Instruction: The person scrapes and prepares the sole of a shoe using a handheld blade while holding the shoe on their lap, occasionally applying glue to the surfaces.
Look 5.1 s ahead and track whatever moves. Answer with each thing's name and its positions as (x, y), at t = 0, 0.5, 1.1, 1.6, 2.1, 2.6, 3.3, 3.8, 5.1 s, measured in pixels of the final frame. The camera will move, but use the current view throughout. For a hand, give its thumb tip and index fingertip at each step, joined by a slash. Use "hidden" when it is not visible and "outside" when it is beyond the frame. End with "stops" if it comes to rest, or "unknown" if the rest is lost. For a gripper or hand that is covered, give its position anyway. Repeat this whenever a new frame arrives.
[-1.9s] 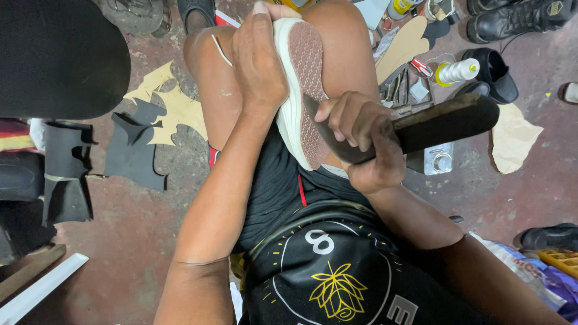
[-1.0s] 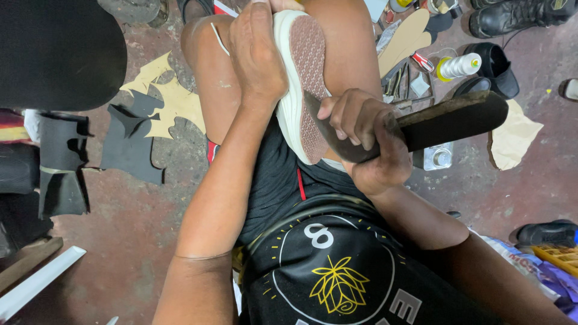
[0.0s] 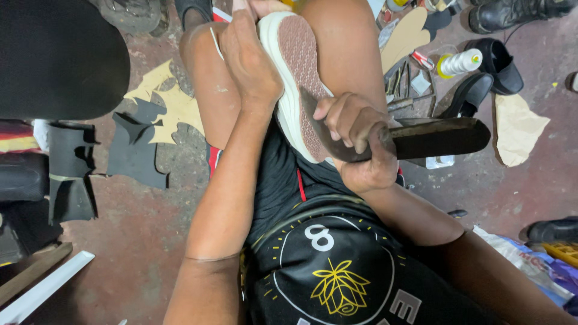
white sneaker with brown sole: (296, 88) (296, 87) (293, 83) (295, 86) (293, 88) (288, 89) (293, 86) (298, 85) (287, 97)
long dark curved blade: (397, 141) (403, 128) (399, 134) (395, 133) (385, 136) (418, 110) (392, 137) (398, 137) (365, 157)
left hand: (263, 20)/(265, 13) (260, 20)/(267, 14) (252, 19)/(266, 14) (230, 8)/(282, 17) (230, 8)/(284, 17) (276, 89)/(260, 89) (278, 93)/(273, 101) (287, 93)/(276, 94) (269, 109)/(251, 103)
right hand: (381, 132)/(364, 150) (388, 117)/(369, 142) (384, 128)/(363, 144) (373, 128)/(361, 146) (369, 131)/(357, 143) (422, 99)/(379, 127) (381, 132)/(356, 143) (382, 130)/(363, 141) (333, 134)/(315, 122)

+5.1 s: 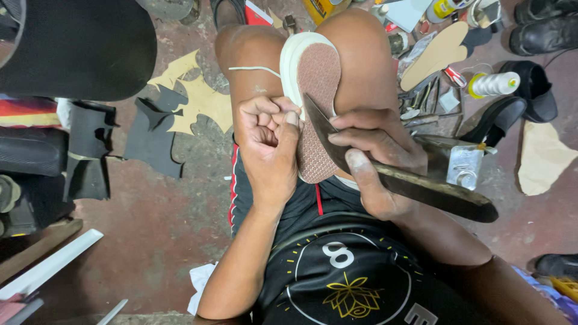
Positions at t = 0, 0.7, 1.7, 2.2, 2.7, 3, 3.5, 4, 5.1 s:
long dark curved blade: (388, 177) (377, 179) (380, 175) (401, 164) (405, 160) (417, 160) (399, 160) (405, 149) (397, 158)
left hand: (292, 116)/(275, 109) (286, 118)/(274, 119) (293, 130)/(277, 126) (289, 130)/(272, 127) (279, 128)/(263, 124) stops
right hand: (357, 150)/(340, 137) (340, 145)/(331, 132) (349, 156)/(344, 160) (369, 152)/(361, 163) (378, 146)/(366, 164) (388, 150)/(372, 161) (366, 148)/(360, 161) (379, 140)/(363, 153) (363, 143)/(354, 157)

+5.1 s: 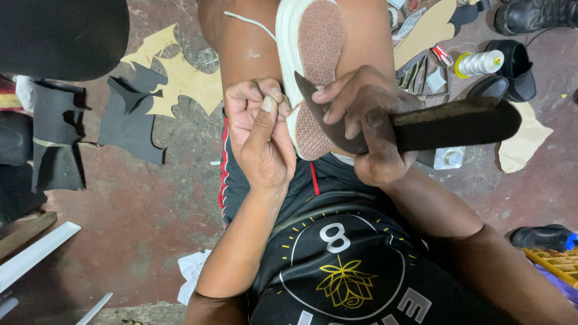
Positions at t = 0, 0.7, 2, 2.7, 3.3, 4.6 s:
white sneaker with brown sole: (311, 72) (313, 75) (331, 56) (335, 62) (328, 68) (335, 40)
long dark curved blade: (402, 131) (425, 144) (462, 114) (466, 110) (462, 107) (532, 90)
left hand: (270, 105)/(255, 97) (263, 103)/(253, 95) (303, 73)/outside (315, 80)/outside (304, 86)/outside outside
right hand: (367, 115)/(354, 133) (398, 138)/(374, 149) (442, 99)/(408, 129) (442, 99)/(414, 132) (442, 97)/(412, 133) (511, 88)/(454, 100)

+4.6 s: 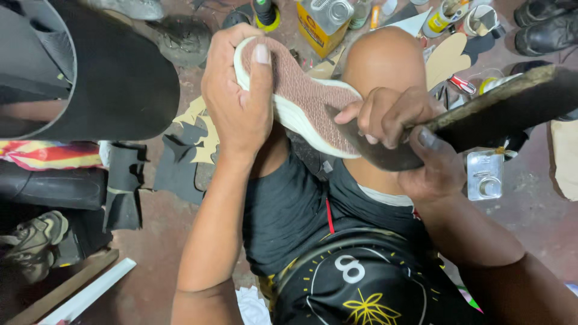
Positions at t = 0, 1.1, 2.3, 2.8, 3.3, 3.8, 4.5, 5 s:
white sneaker with brown sole: (298, 97) (281, 107) (279, 109) (279, 108) (272, 112) (270, 115) (271, 115) (271, 110)
long dark curved blade: (447, 132) (399, 177) (362, 205) (365, 195) (346, 194) (349, 206) (358, 177) (364, 193)
left hand: (263, 50)/(262, 42) (237, 77)/(233, 61) (238, 84)/(229, 63) (235, 79)/(228, 59) (232, 79)/(222, 64) (230, 79)/(220, 64) (228, 76)/(218, 59) (229, 75)/(217, 58)
right hand: (422, 133)/(394, 141) (367, 184)/(372, 184) (329, 202)/(335, 202) (332, 190)/(340, 193) (305, 190)/(334, 200) (308, 202)/(331, 199) (321, 163)/(341, 190) (330, 191)/(339, 193)

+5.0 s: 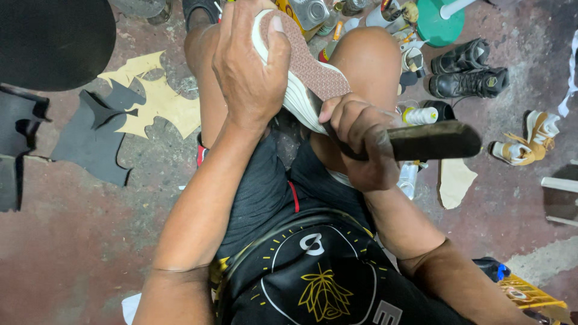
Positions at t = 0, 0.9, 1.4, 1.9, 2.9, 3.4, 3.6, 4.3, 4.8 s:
white sneaker with brown sole: (303, 72) (307, 67) (286, 74) (301, 69) (311, 58) (320, 50) (326, 50) (304, 58) (310, 58)
long dark curved blade: (394, 144) (411, 117) (409, 105) (404, 119) (415, 106) (424, 99) (429, 96) (431, 94) (433, 100)
left hand: (275, 27)/(269, 7) (272, 21)/(238, 1) (285, 100)/(268, 104) (296, 100)/(286, 101) (287, 107)/(280, 107) (290, 112)/(287, 100) (273, 102)/(276, 88) (286, 111)/(309, 79) outside
right hand: (373, 134)/(359, 151) (434, 99)/(393, 126) (416, 98)/(384, 119) (396, 120)/(374, 132) (407, 107)/(382, 122) (417, 97)/(386, 113) (423, 94)/(392, 106) (425, 90)/(395, 108) (424, 94)/(395, 113)

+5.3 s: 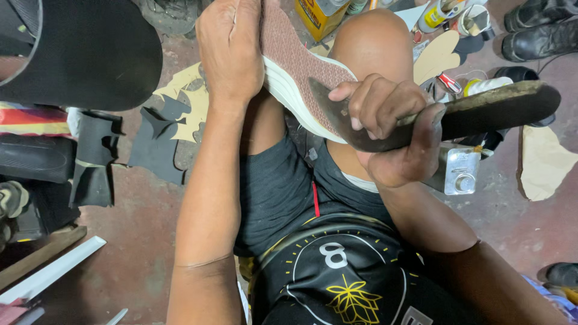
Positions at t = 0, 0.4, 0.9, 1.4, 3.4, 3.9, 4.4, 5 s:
white sneaker with brown sole: (298, 74) (296, 71) (294, 71) (293, 70) hidden hidden hidden (278, 76)
long dark curved blade: (432, 124) (418, 128) (413, 128) (408, 131) (385, 152) (388, 156) (408, 133) (428, 115)
left hand: outside/(248, 19) outside/(253, 15) (243, 3)/(256, 10) (238, 3)/(256, 10) unknown
right hand: (449, 112)/(386, 133) (425, 121)/(373, 141) (416, 124)/(367, 140) (406, 129)/(361, 143) (365, 141)/(354, 160) (370, 148)/(357, 163) (442, 112)/(378, 140) (439, 100)/(388, 126)

